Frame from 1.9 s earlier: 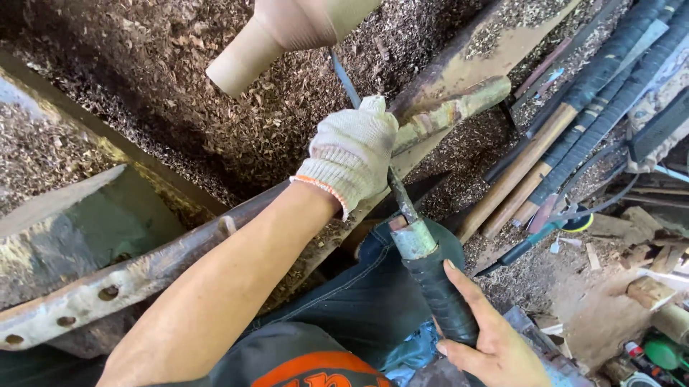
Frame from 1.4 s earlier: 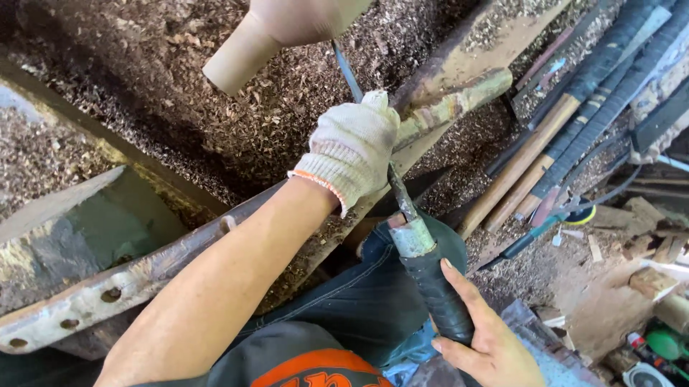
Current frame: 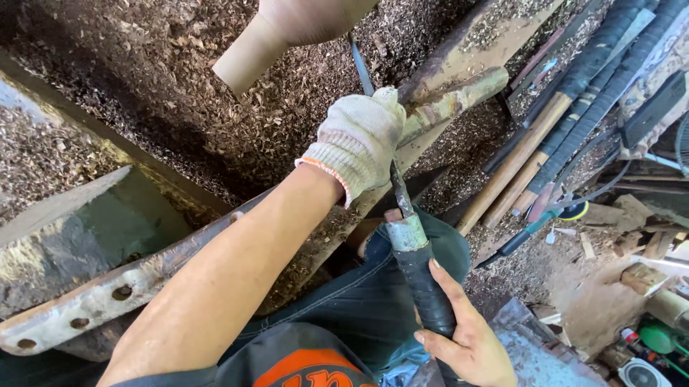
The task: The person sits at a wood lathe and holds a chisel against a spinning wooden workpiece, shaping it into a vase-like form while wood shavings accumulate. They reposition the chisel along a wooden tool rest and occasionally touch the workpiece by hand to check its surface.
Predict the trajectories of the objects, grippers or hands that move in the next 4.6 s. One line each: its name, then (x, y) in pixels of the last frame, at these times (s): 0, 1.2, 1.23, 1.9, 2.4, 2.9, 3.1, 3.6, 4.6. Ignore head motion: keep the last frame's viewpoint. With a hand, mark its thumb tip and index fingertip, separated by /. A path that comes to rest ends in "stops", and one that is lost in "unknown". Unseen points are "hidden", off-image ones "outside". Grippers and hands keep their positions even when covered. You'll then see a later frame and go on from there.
long chisel with black-wrapped handle: (405, 207) (431, 194) (431, 195) (417, 208) (434, 193) (445, 180) (441, 181) (426, 191) (422, 200)
left hand: (380, 152)/(384, 119) (394, 147)/(395, 128) (394, 147)/(395, 128) (388, 156)/(393, 128) (394, 149)/(394, 128) (401, 139)/(396, 123) (399, 147)/(390, 129) (393, 152)/(386, 128) (388, 154)/(387, 132)
right hand: (420, 340)/(430, 264) (469, 325)/(468, 250) (466, 327)/(466, 251) (432, 341)/(443, 265) (473, 323)/(473, 251) (500, 301)/(491, 231) (494, 306)/(485, 231) (460, 321)/(459, 245) (444, 327)/(452, 258)

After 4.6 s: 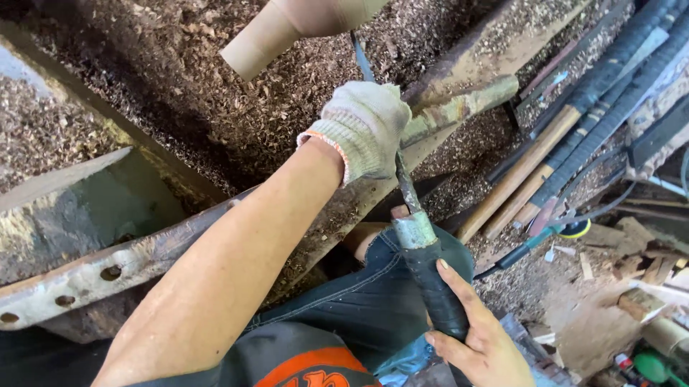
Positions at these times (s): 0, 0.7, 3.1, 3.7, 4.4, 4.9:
long chisel with black-wrapped handle: (413, 205) (454, 177) hidden (332, 172) (350, 174) (369, 173)
left hand: (381, 157)/(381, 135) (411, 144)/(403, 123) outside (298, 110)/(296, 93) (314, 125)/(313, 95) (326, 121)/(320, 98)
right hand: (431, 338)/(442, 266) (505, 303)/(496, 233) unknown

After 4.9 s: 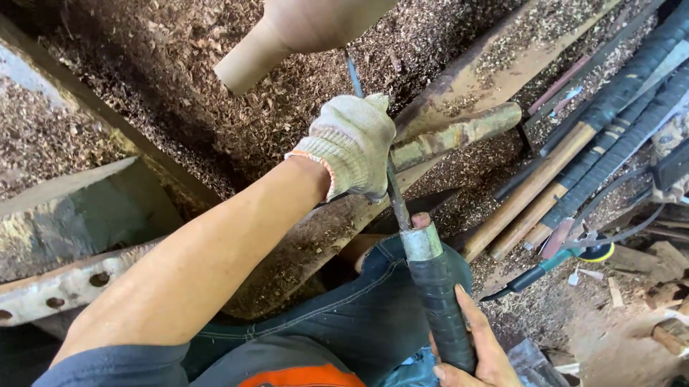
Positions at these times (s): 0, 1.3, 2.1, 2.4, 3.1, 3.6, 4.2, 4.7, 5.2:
long chisel with black-wrapped handle: (404, 220) (390, 252) (369, 238) (384, 239) (410, 230) (433, 238) (435, 221) (432, 209) (428, 207)
left hand: (369, 175)/(364, 153) (368, 151)/(353, 151) (343, 182)/(343, 159) (352, 182)/(347, 158) (373, 183)/(364, 154) (403, 158)/(388, 130) (361, 150)/(383, 118) (355, 148)/(354, 138) (347, 140)/(340, 116)
right hand: (435, 370)/(458, 289) (445, 346)/(423, 347) outside/(409, 321) (405, 386)/(429, 318) (453, 365)/(468, 302) (501, 304)/(479, 296) (512, 349)/(499, 270) (523, 333)/(500, 256) (519, 338)/(498, 273)

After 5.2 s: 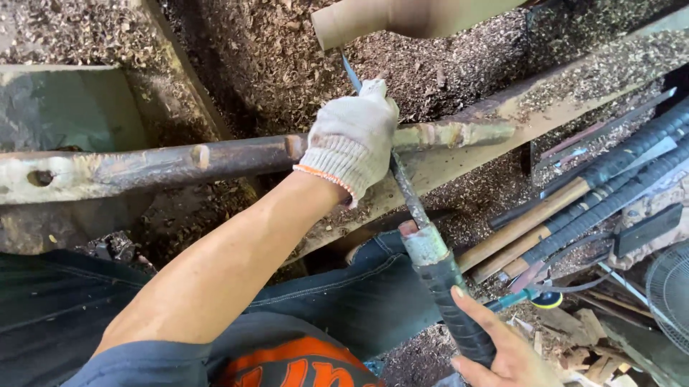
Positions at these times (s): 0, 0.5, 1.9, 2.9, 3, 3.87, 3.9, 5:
long chisel with black-wrapped handle: (421, 218) (403, 226) (406, 226) (416, 222) (419, 220) (400, 224) (399, 223) (407, 225)
left hand: (371, 123)/(371, 97) (371, 126)/(372, 102) (368, 148)/(363, 109) (367, 152)/(363, 129) (369, 148)/(365, 131) (363, 151)/(363, 137) (362, 152)/(362, 137) (365, 156)/(361, 135)
right hand: (459, 365)/(457, 300) (420, 374)/(428, 304) (432, 370)/(434, 304) (453, 359)/(450, 298) (459, 356)/(451, 294) (423, 371)/(428, 306) (421, 370)/(427, 306) (439, 368)/(441, 308)

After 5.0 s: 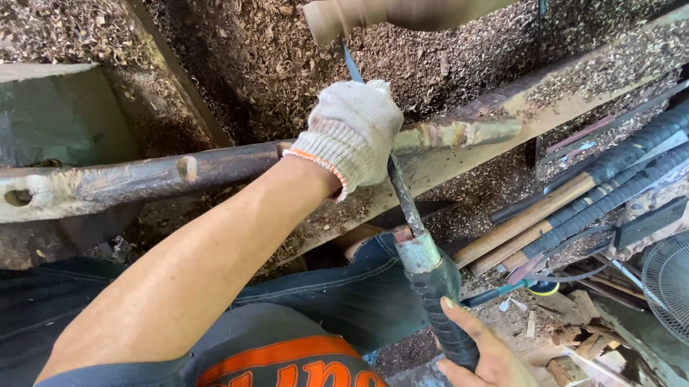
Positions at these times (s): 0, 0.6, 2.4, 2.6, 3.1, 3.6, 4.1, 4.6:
long chisel with black-wrapped handle: (416, 226) (411, 228) hidden (420, 251) (447, 224) (448, 200) (447, 189) (435, 194)
left hand: (375, 158)/(370, 136) (373, 162)/(369, 135) (368, 43)/outside (365, 40)/outside (311, 181)/(257, 122) (358, 123)/(388, 86) (377, 114)/(377, 88) (372, 114)/(375, 87)
right hand: (444, 366)/(447, 307) (431, 372)/(436, 311) unknown

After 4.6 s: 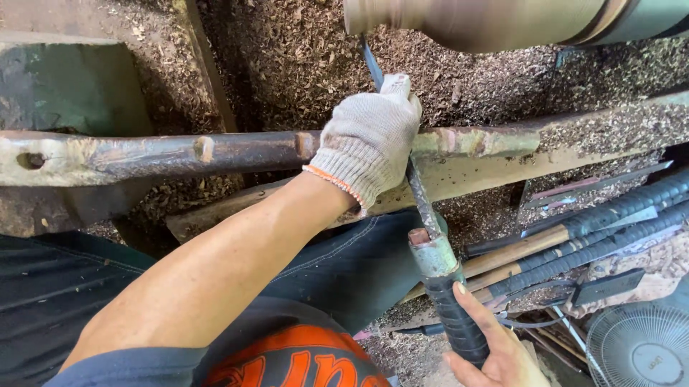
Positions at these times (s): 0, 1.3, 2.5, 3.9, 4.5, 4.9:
left hand: (390, 140)/(398, 115) (391, 132)/(388, 98) (387, 143)/(385, 101) (394, 148)/(389, 124) (394, 149)/(388, 107) (394, 145)/(391, 102)
right hand: (449, 355)/(459, 288) (443, 358)/(450, 292) (437, 356)/(446, 293) (471, 355)/(471, 288) (456, 353)/(462, 291) (441, 360)/(449, 298)

